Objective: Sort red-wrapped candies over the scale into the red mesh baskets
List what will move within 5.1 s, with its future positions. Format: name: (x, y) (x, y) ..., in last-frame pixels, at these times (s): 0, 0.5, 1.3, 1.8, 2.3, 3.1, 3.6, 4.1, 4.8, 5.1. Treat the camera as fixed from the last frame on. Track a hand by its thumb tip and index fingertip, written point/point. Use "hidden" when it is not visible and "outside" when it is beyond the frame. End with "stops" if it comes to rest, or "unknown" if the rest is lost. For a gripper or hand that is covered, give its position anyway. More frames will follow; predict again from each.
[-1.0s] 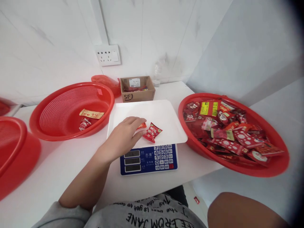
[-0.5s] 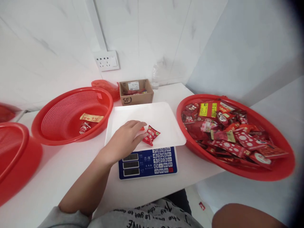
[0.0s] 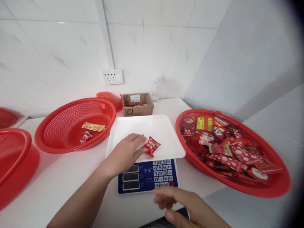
small orange-red candy packet: (143, 137) (143, 139) (136, 136) stops
bright red candy packet with white lettering: (152, 146) (149, 145) (144, 137) stops
dark red candy packet with white label: hidden hidden hidden hidden hidden (148, 130) (162, 132) (156, 139) stops
dark maroon candy packet: hidden hidden hidden hidden hidden (144, 141) (125, 128) (131, 136) (148, 163) (148, 164)
left hand: (145, 148)/(149, 141) (144, 151)/(152, 143) (136, 139)/(136, 128) (138, 138)/(139, 129) (141, 136)/(142, 126) (149, 146)/(150, 145) (131, 131)/(128, 131) (135, 139)/(141, 134) (150, 168)/(143, 170) (150, 170)/(141, 173)
right hand: (165, 201)/(154, 186) (155, 151)/(146, 143) (192, 156)/(182, 148) (179, 140)/(178, 135) (183, 137)/(179, 133) (150, 140)/(147, 135) (164, 138)/(161, 132) (153, 142)/(152, 134) (145, 158)/(157, 170) (146, 160)/(155, 171)

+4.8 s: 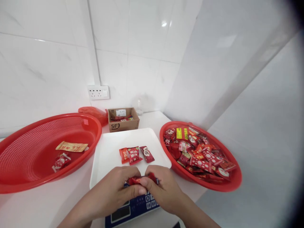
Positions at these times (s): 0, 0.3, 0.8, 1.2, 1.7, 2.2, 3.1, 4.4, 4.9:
dark maroon candy packet: (140, 181) hidden hidden (130, 168) (122, 163) (120, 158) (115, 156) (110, 154) hidden
left hand: (143, 186)/(135, 190) (143, 188)/(134, 194) (143, 184)/(137, 189) (133, 175)/(132, 180) (121, 161)/(119, 156) (121, 158)/(121, 157) (120, 154)/(119, 149) (120, 154)/(120, 153) (130, 169)/(131, 153)
right hand: (138, 176)/(150, 187) (139, 177)/(148, 188) (144, 177)/(148, 188) (138, 172)/(141, 182) (141, 168)/(135, 160) (169, 149)/(164, 146) (173, 163)/(164, 161) (139, 169)/(133, 168) (140, 162)/(138, 149)

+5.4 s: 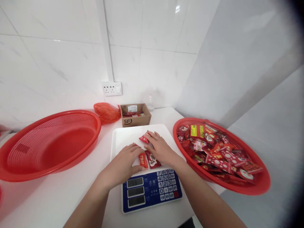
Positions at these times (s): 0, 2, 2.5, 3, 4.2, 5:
dark maroon candy packet: hidden (184, 139) (186, 137) (188, 134) hidden hidden
left hand: (142, 166)/(146, 153) (120, 136)/(115, 128) unknown
right hand: (145, 146)/(143, 135) (209, 147)/(208, 138) (178, 152)/(167, 136) (159, 153)/(150, 138) (169, 135)/(162, 126) (171, 135)/(163, 125)

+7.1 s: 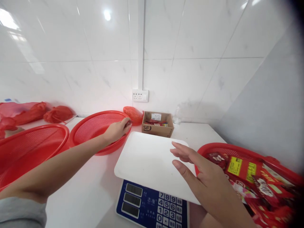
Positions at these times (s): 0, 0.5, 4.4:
left hand: (131, 125)/(130, 123) (114, 149)/(117, 139) unknown
right hand: (176, 160)/(171, 144) (171, 158)/(167, 144) (151, 187)/(146, 166)

